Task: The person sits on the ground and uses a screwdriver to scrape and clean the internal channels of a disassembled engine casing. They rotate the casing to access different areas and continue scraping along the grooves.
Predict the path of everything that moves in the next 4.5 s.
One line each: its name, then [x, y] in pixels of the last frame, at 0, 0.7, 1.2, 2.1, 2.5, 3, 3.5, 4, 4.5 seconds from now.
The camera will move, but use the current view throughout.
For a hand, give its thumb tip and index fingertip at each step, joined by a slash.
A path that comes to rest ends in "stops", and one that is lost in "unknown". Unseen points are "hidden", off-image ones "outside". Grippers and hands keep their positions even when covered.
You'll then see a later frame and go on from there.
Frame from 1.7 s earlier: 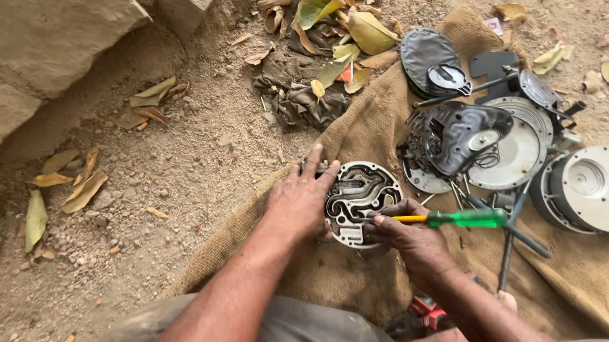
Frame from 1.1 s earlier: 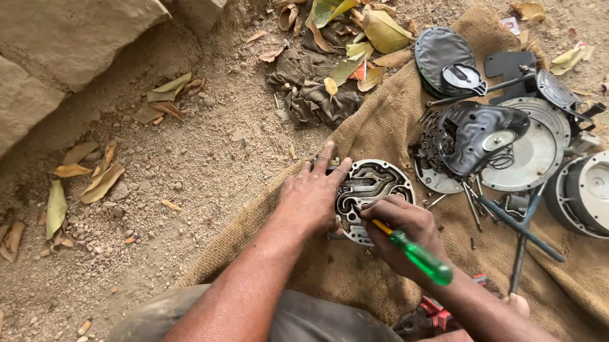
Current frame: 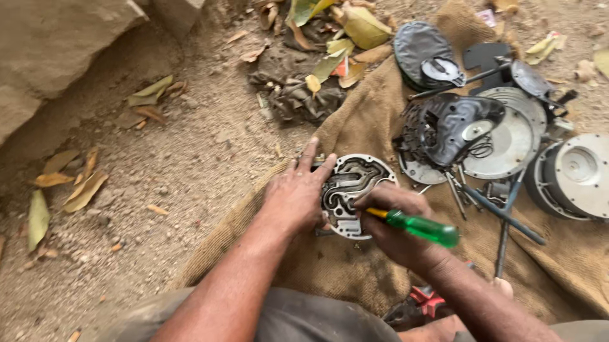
green-handled screwdriver with yellow shaft: [398, 219] [385, 252] [388, 244] [409, 221] [388, 225] [392, 229] [389, 230] [400, 220] [420, 249]
right hand: [359, 213]/[359, 207] [357, 229]/[356, 222] [354, 225]/[352, 221] [366, 206]/[372, 201] [353, 210]/[358, 205] [355, 210]/[361, 206] [356, 215]/[361, 210] [357, 216]/[361, 212] [382, 236]/[377, 231]

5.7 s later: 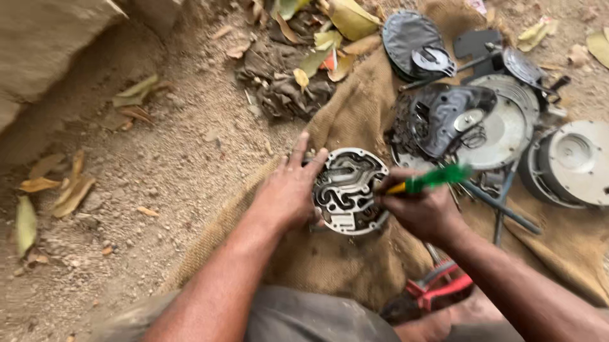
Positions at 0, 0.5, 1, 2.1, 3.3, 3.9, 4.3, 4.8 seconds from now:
green-handled screwdriver with yellow shaft: [417, 184] [423, 159] [442, 158] [436, 159] [427, 167] [381, 199] [398, 170] [389, 178]
right hand: [372, 200]/[372, 200] [380, 189]/[384, 182] [385, 178]/[388, 174] [393, 179]/[391, 175] [382, 182]/[379, 179] [363, 188]/[363, 190] [365, 181]/[366, 179] [356, 189]/[352, 184]

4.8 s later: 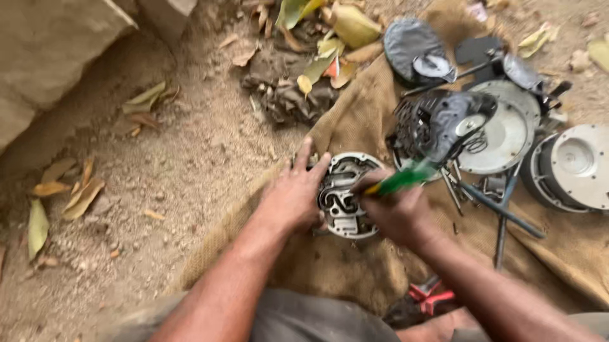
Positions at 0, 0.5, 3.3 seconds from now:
green-handled screwdriver with yellow shaft: [390, 184] [378, 188] [608, 170]
right hand: [357, 195]/[353, 190] [357, 204]/[352, 200] [531, 182]/[526, 173]

